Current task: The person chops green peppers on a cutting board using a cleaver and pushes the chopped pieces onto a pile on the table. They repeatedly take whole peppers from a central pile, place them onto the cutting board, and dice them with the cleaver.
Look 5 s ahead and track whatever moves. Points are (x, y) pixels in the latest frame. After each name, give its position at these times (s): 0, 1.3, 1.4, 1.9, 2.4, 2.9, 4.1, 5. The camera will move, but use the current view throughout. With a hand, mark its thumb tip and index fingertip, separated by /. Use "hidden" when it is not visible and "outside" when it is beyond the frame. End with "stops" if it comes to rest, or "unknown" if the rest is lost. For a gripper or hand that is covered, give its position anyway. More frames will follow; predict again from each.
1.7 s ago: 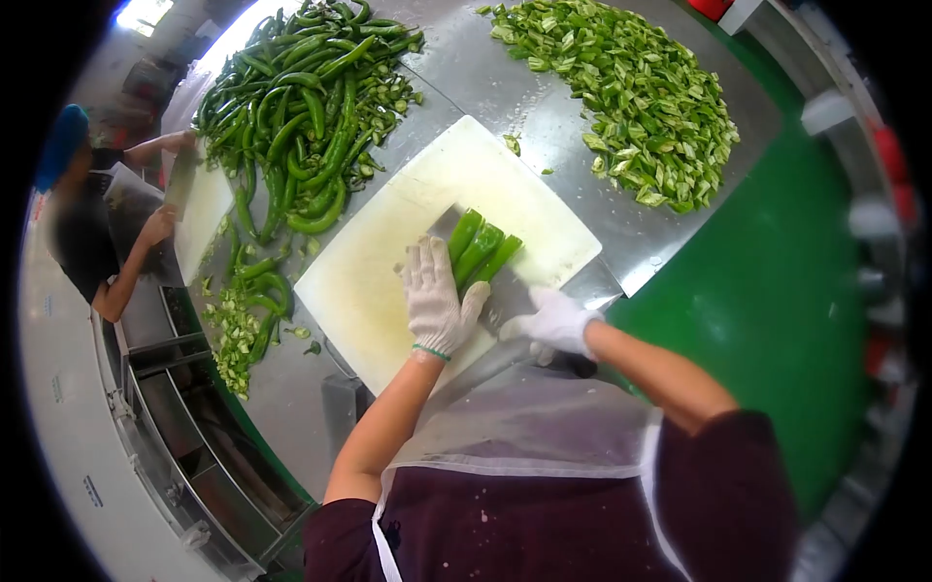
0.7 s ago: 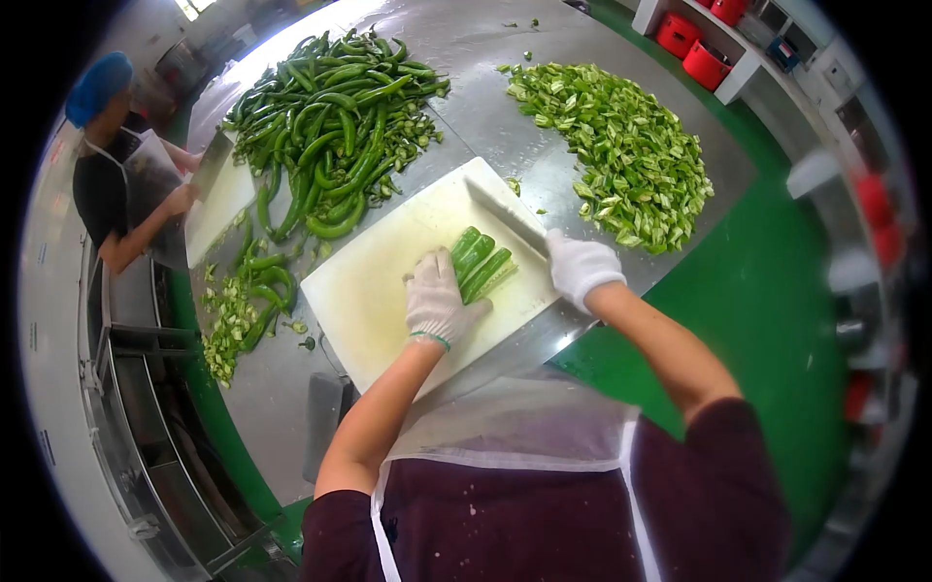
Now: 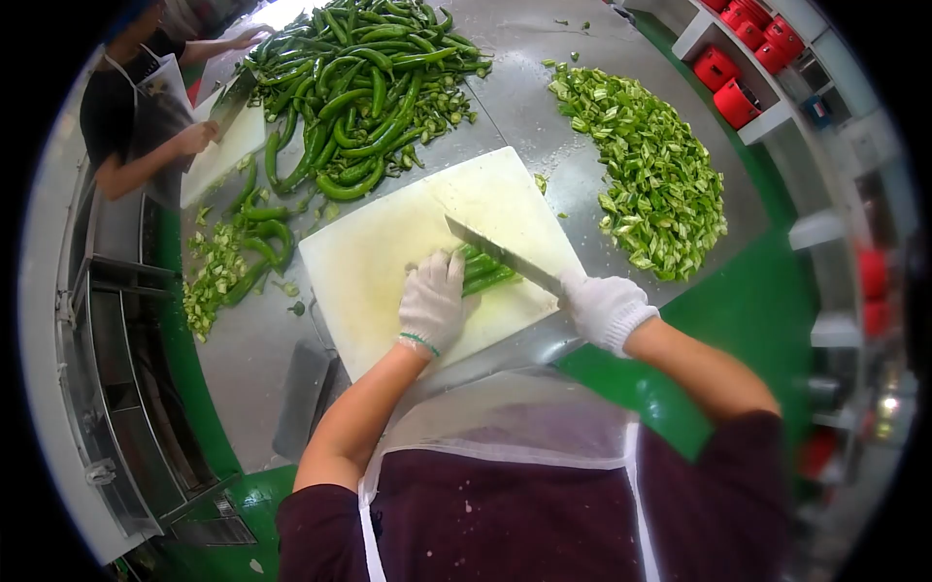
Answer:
steel cleaver: (504, 256) (472, 237) (478, 253) (446, 253) (461, 273) (446, 261) (428, 275) (414, 305)
bunch of split green peppers: (479, 269) (477, 268) (475, 268) (477, 256) (471, 256) (464, 261) (457, 267) (452, 266)
left hand: (473, 301)/(459, 258) (466, 302)/(458, 267) (460, 308)/(454, 276) (458, 306)/(455, 276) (447, 305)/(444, 288) (432, 313)/(427, 291) (405, 322)/(403, 308) (414, 339)/(409, 337)
right hand: (577, 302)/(574, 293) (539, 283)/(536, 276) (553, 299)/(547, 292) (513, 282)/(513, 275) (536, 303)/(532, 294) (522, 294)/(519, 284) (507, 301)/(505, 292) (492, 314)/(489, 307)

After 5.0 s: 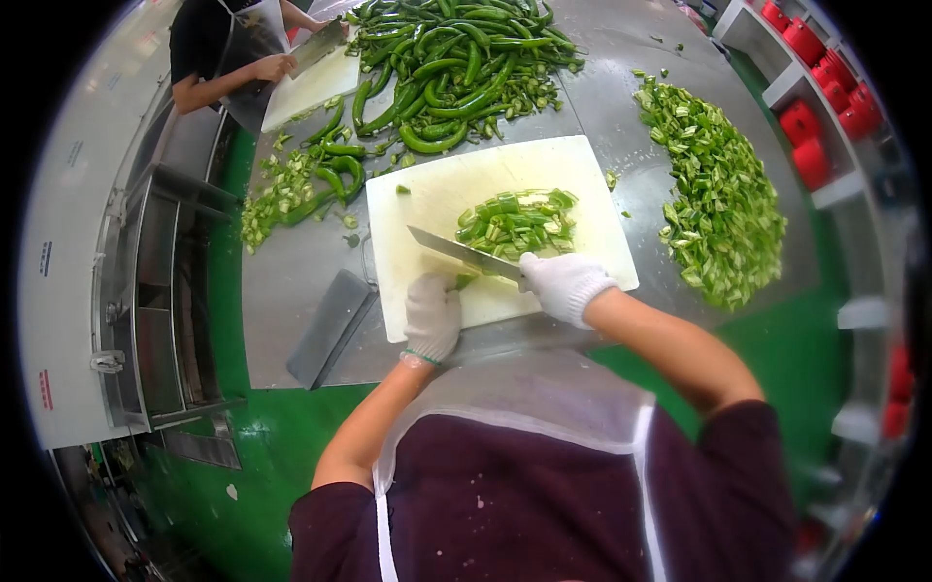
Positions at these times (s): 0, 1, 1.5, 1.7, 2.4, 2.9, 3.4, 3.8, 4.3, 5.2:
steel cleaver: (466, 255) (428, 259) (654, 177) (651, 162) (595, 190) (569, 183) (579, 192) (579, 194) (580, 205) (577, 192)
bunch of three long green peppers: hidden hidden hidden hidden hidden hidden hidden hidden (489, 25) (473, 204)
left hand: (457, 289)/(453, 286) (426, 278)/(413, 259) (437, 279)/(421, 252) (436, 280)/(422, 254) (409, 193)/(401, 171) (439, 81)/(434, 58) (368, 85)/(370, 72) (498, 47)/(505, 36) (478, 42)/(476, 29) (451, 196)/(447, 201)
right hand: (538, 281)/(536, 275) (468, 303)/(474, 288) (655, 208)/(656, 205) (659, 222)/(659, 223) (591, 232)/(600, 222) (564, 225)/(566, 229) (568, 231)/(574, 234) (567, 231)/(568, 239) (568, 239)/(570, 245) (564, 229)/(573, 234)

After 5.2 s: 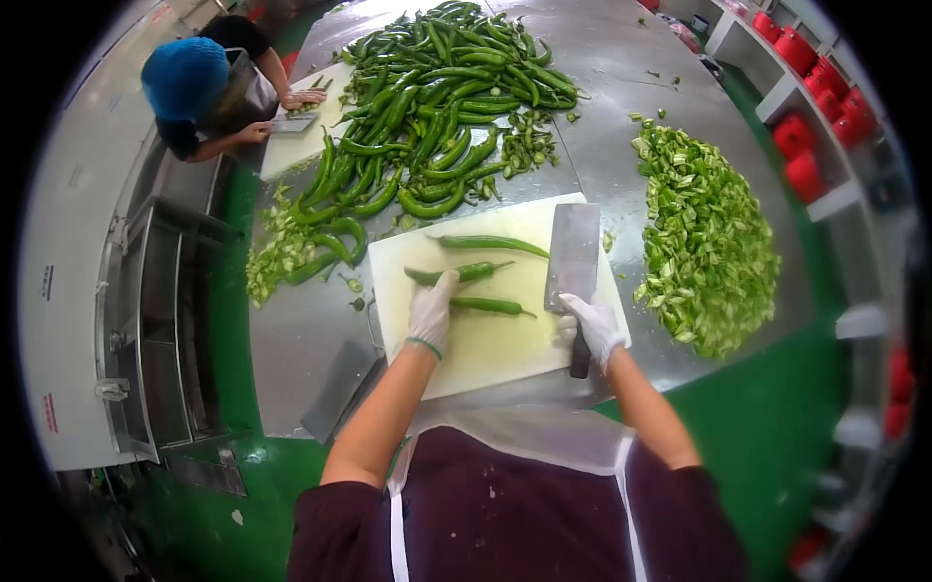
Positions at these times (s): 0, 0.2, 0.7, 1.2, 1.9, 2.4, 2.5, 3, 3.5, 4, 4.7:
steel cleaver: (574, 260) (575, 263) (577, 269) (576, 264) (574, 261) (554, 285) (543, 290) (531, 286) (509, 269) (551, 290) (603, 293)
bunch of three long green peppers: (473, 274) (471, 286) (493, 301) (487, 331) (493, 321) (507, 316) (507, 315) (505, 315) (504, 320) (461, 355) (525, 304)
left hand: (452, 273)/(448, 272) (400, 310)/(374, 305) (488, 302)/(488, 280) (499, 248)/(478, 221) (490, 337)/(478, 287) (510, 337)/(484, 288) (510, 339)/(483, 291) (510, 340)/(485, 292) (509, 344)/(486, 296) (467, 380)/(448, 334) (533, 325)/(516, 274)
right hand: (561, 300)/(570, 301) (562, 300)/(575, 302) (564, 304)/(573, 303) (562, 300)/(573, 298) (558, 302)/(567, 300) (574, 345)/(590, 333) (564, 348)/(579, 338) (571, 339)/(578, 327) (546, 321)/(552, 311) (608, 294)/(602, 272) (598, 335)/(603, 329)

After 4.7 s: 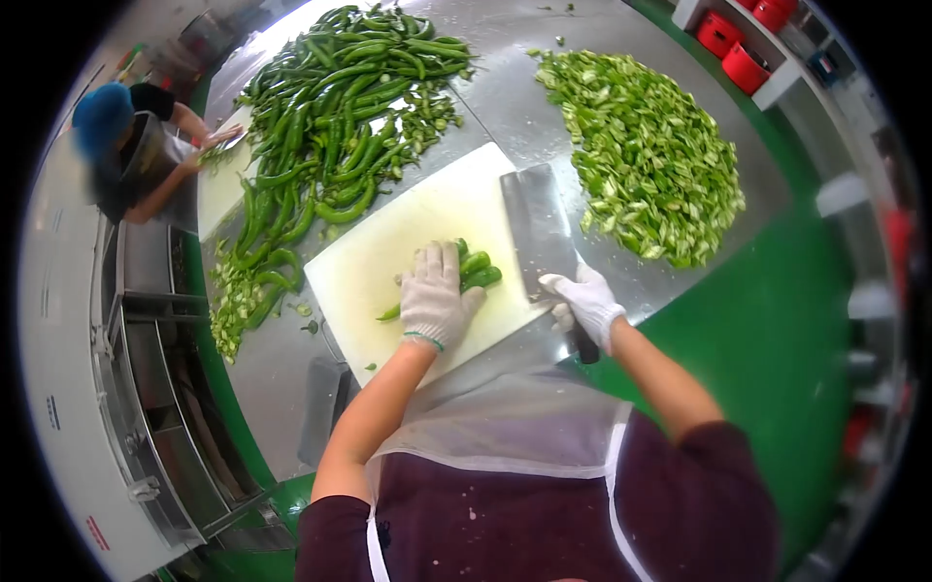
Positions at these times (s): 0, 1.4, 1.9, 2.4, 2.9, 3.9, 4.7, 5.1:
steel cleaver: (539, 233) (482, 220) (483, 221) (469, 265) (460, 282) (471, 219) (442, 272) (433, 260)
bunch of three long green peppers: (465, 272) (458, 268) (458, 266) (456, 269) (447, 278) (440, 270) (443, 287) (439, 297)
left hand: (479, 291)/(444, 244) (467, 285)/(436, 241) (468, 286)/(439, 243) (470, 287)/(431, 241) (445, 300)/(410, 260) (458, 307)/(413, 261) (434, 298)/(421, 284) (423, 300)/(409, 291)
right hand: (547, 279)/(553, 271) (488, 279)/(505, 285) (487, 276)/(502, 286) (480, 316)/(500, 317) (472, 329)/(491, 323) (520, 265)/(523, 254) (505, 304)/(506, 296) (504, 296)/(504, 288)

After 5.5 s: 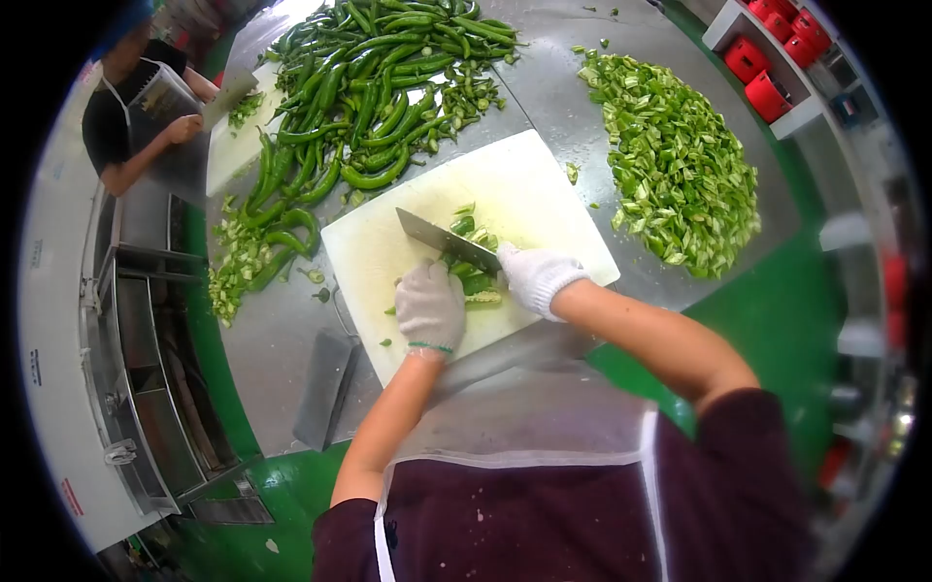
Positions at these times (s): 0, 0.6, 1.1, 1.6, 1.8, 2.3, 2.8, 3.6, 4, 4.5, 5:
steel cleaver: (449, 242) (464, 266) (447, 237) (426, 256) (441, 244) (425, 267) (410, 287) (418, 286) (411, 292) (437, 236) (554, 168)
bunch of three long green peppers: (470, 268) (469, 260) (462, 258) (464, 256) (462, 262) (462, 255) (453, 253) (451, 259) (452, 259) (482, 239) hidden
left hand: (456, 282)/(444, 271) (466, 302)/(451, 277) (460, 304)/(448, 280) (452, 306)/(446, 286) (452, 310)/(445, 290) (442, 314)/(440, 298) (434, 304)/(423, 302) (413, 320)/(410, 320) (413, 334)/(408, 330) (384, 340)/(371, 330) (386, 323)/(377, 313)
right hand: (513, 274)/(514, 267) (544, 288)/(542, 282) (519, 263)/(518, 255) (498, 274)/(499, 269) (512, 276)/(510, 269) (494, 285)/(497, 281) (489, 301)/(486, 292) (491, 305)/(489, 298) (471, 326)/(476, 313) (465, 280)/(471, 271) (591, 242)/(586, 233)

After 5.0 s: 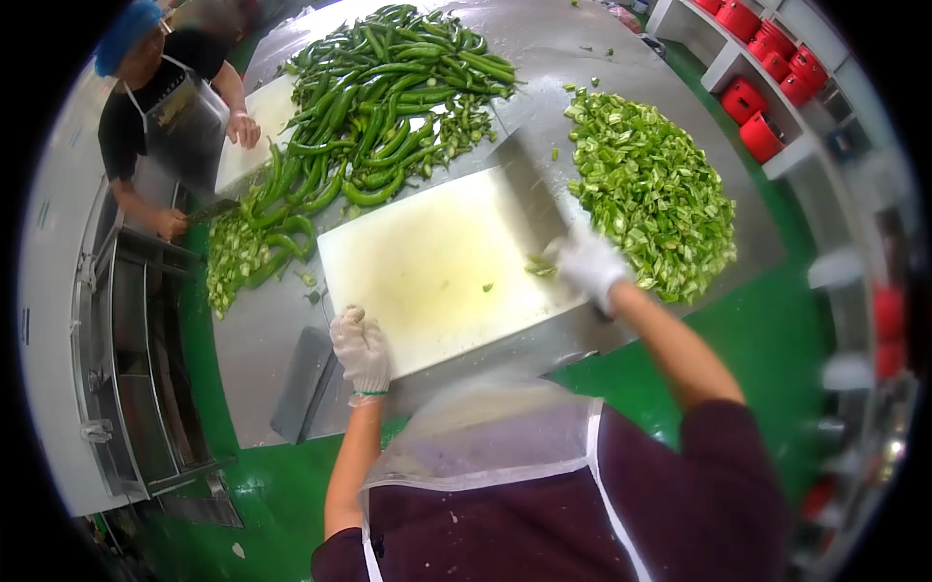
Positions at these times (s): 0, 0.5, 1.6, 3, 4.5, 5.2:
steel cleaver: (529, 192) (593, 210) (526, 213) stops
handful of whole green peppers: hidden hidden (367, 89) (399, 139) (392, 263) (470, 267)
left hand: (369, 323)/(361, 313) (370, 293)/(365, 278) (363, 99)/(361, 95) (385, 168)/(389, 144) (391, 285)/(371, 267) (467, 287)/(450, 237)
right hand: (558, 259)/(556, 252) (597, 254)/(602, 251) (522, 246)/(528, 241) (520, 245)/(526, 247) (521, 255)/(526, 254) (525, 254)/(528, 248)

